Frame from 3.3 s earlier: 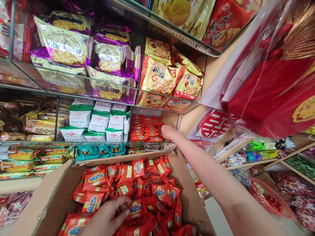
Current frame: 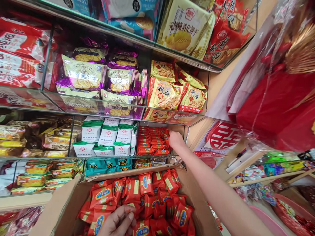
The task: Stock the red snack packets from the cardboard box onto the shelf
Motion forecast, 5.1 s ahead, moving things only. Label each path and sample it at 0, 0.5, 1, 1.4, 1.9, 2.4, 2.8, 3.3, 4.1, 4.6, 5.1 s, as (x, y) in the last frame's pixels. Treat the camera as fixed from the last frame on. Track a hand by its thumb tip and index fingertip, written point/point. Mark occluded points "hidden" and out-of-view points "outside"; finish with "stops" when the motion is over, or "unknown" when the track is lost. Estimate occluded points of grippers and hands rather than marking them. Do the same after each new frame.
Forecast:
red snack packet: (146, 184) (146, 184) (146, 184) (146, 184) (145, 184) (134, 206) (137, 211) (174, 154) (173, 148) hidden hidden
right hand: (170, 136)/(168, 136) (166, 141)/(165, 140) (169, 140)/(166, 140) (147, 213)/(148, 206) (149, 191)/(150, 181) (140, 213)/(138, 200) (138, 221)/(135, 202) (179, 158)/(176, 148) (173, 146)/(173, 144) (170, 147)/(169, 147) (162, 154)/(163, 151)

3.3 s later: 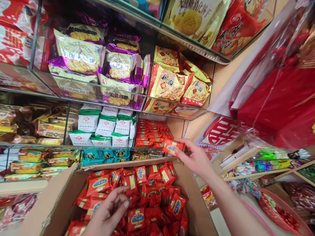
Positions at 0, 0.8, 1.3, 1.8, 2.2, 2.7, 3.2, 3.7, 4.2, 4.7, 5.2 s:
left hand: (128, 201)/(129, 191) (128, 202)/(128, 192) (130, 205)/(132, 195) (132, 207)/(133, 199) (132, 209)/(134, 206) (132, 210)/(135, 209) (132, 211)/(134, 211) (132, 211)/(136, 210) (134, 210)/(136, 209) (139, 200)/(136, 188) (129, 198)/(134, 185)
right hand: (177, 151)/(175, 142) (171, 141)/(171, 138) (167, 141)/(167, 141) (160, 148)/(160, 145) (165, 140)/(167, 139) (164, 137)/(165, 136) (161, 135)/(163, 133) (165, 141)/(166, 142) (157, 222)/(154, 223) (151, 186)/(154, 193) (150, 203)/(150, 191)

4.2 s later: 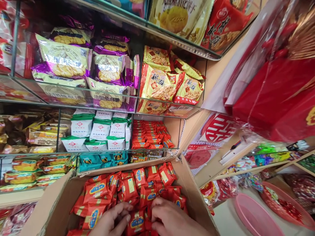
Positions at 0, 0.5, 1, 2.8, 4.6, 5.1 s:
red snack packet: hidden (138, 204) (137, 199) (166, 141) hidden hidden
left hand: (133, 215)/(136, 214) (136, 205)/(134, 192) (126, 203)/(132, 189) (125, 209)/(126, 196) unknown
right hand: (157, 226)/(154, 227) (149, 190)/(152, 197) (148, 208)/(147, 195) (164, 140)/(164, 137) (159, 143)/(162, 147) (166, 142)/(163, 141)

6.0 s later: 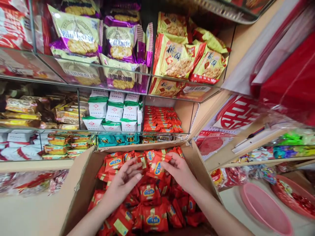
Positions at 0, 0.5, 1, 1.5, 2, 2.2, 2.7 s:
red snack packet: (158, 166) (148, 175) (161, 107) (153, 106) (153, 106) hidden hidden
left hand: (141, 176)/(140, 162) (141, 176)/(138, 166) (140, 180)/(142, 175) (141, 182)/(144, 181) (141, 181)/(146, 181) (141, 182)/(145, 182) (135, 173)/(134, 170)
right hand: (161, 164)/(162, 163) (148, 185)/(149, 172) (165, 109)/(164, 105) (153, 100)/(150, 95) (153, 102)/(151, 98) (158, 105)/(158, 102) (139, 182)/(139, 161)

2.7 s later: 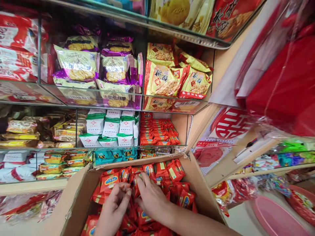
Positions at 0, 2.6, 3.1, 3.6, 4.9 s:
red snack packet: (137, 184) (153, 117) hidden hidden hidden
red snack packet: (149, 170) (149, 170) (146, 168) (145, 177) (142, 189)
right hand: (137, 200)/(136, 177) (151, 116)/(151, 112) (150, 184)/(143, 173) (147, 184)/(143, 173) (139, 194)/(137, 181)

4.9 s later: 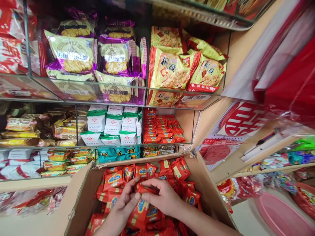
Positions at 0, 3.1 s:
left hand: (140, 192)/(139, 176) (143, 196)/(144, 193)
right hand: (143, 194)/(141, 181) (159, 185)/(154, 180)

